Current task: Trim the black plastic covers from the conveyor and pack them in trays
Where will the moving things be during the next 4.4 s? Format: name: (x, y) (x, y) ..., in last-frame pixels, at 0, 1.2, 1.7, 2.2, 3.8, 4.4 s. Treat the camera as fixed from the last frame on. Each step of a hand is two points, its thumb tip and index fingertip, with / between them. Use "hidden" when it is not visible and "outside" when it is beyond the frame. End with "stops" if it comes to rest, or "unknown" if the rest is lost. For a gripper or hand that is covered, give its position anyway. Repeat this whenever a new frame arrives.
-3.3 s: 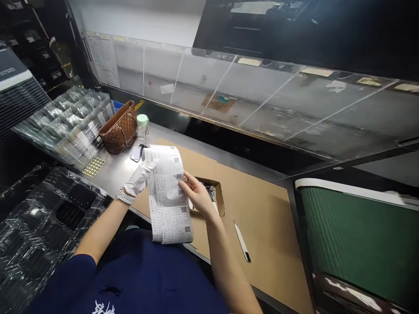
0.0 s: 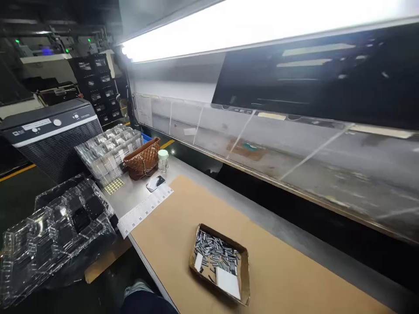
black ribbed plastic cover: hidden hidden hidden outside outside (216, 287)

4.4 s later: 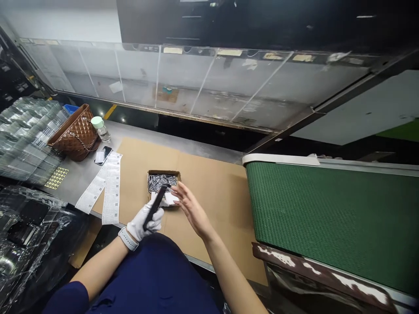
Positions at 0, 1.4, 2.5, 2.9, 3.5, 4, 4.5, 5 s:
white printed label strip: (106, 185) (106, 185) (101, 180) (102, 174) (60, 152) (68, 185) (73, 197) (73, 197)
black ribbed plastic cover: (155, 207) (124, 193) (83, 204) (85, 202) (79, 213) (81, 213) (98, 178) (150, 197)
utility knife: (205, 226) (205, 226) (205, 226) (205, 226) (205, 226) (205, 226) (205, 226) (202, 218)
left hand: (162, 200)/(170, 205) (122, 189)/(131, 183) (84, 195)/(90, 192) (87, 195)/(92, 196) (79, 206)/(83, 206) (81, 207)/(86, 206) (95, 167)/(109, 172) (140, 177)/(160, 183)
right hand: (185, 193)/(177, 180) (136, 199)/(136, 187) (110, 181)/(113, 182) (100, 177)/(107, 178) (64, 160)/(69, 153) (70, 183)/(74, 181) (141, 181)/(144, 182) (202, 213)/(203, 214)

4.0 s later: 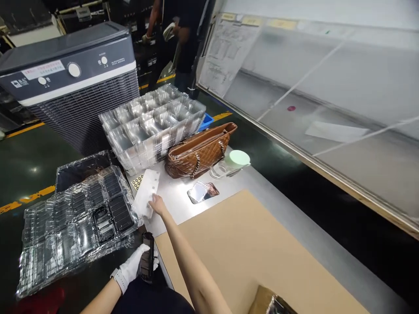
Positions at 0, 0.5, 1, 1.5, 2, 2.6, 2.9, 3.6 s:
white printed label strip: (146, 194) (143, 211) stops
black ribbed plastic cover: (147, 257) (224, 304) outside outside hidden outside outside outside
left hand: (150, 245)/(155, 250) (222, 264)/(250, 310) outside outside outside outside outside outside
right hand: (151, 197)/(153, 195) outside outside outside unknown

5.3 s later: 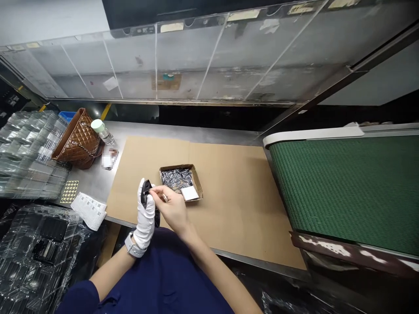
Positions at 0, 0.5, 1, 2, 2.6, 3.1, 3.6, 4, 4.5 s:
black ribbed plastic cover: (149, 199) (147, 214) (145, 225) hidden (150, 226) (146, 183) (126, 208) (125, 205) (168, 204)
utility knife: (162, 197) (222, 209) (229, 215) stops
white sponge block: (190, 193) (190, 193) (188, 193) (155, 216) (164, 202) (158, 189) (175, 170) (181, 180) (188, 183)
left hand: (150, 192)/(145, 182) (137, 192)/(154, 194) (149, 210)/(145, 214) unknown
right hand: (150, 191)/(149, 194) (214, 193)/(214, 200) (191, 189)/(194, 188) (150, 231)/(148, 213) (160, 207)/(160, 201) (153, 201)/(152, 186) (175, 172)/(174, 163) (178, 176)/(181, 172) (180, 205)/(177, 201)

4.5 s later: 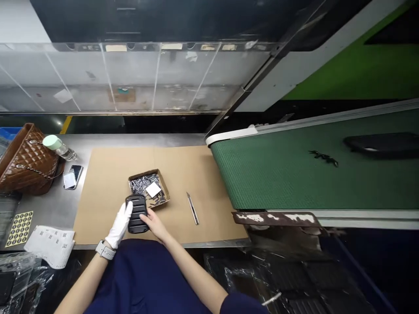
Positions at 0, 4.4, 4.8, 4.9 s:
black ribbed plastic cover: (137, 214) (217, 224) stops
pair of black ribbed plastic covers: (383, 145) (180, 200) (155, 207) (149, 205)
left hand: (131, 204)/(133, 202) (170, 196)/(164, 186) (157, 207)/(149, 195) (147, 200)/(143, 190)
right hand: (148, 213)/(146, 208) (177, 229)/(173, 208) (149, 225)/(162, 188) (147, 221)/(159, 187)

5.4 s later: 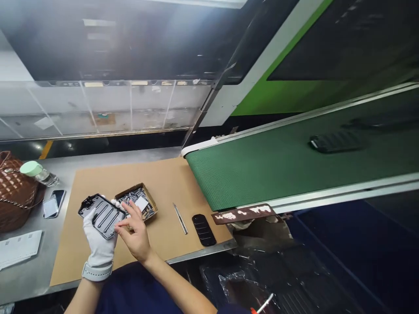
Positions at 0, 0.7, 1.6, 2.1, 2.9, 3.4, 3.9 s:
pair of black ribbed plastic covers: (103, 215) hidden (118, 216) (111, 219) (109, 221) (109, 222) (113, 221)
utility knife: (180, 218) (180, 218) (145, 205) (130, 211) (132, 213) (133, 215) (123, 207)
right hand: (116, 226)/(115, 226) (128, 219)/(124, 216) (135, 207)/(131, 193) (116, 211)/(107, 198) (109, 213)/(101, 197) (107, 215)/(100, 201) (106, 205)/(111, 216)

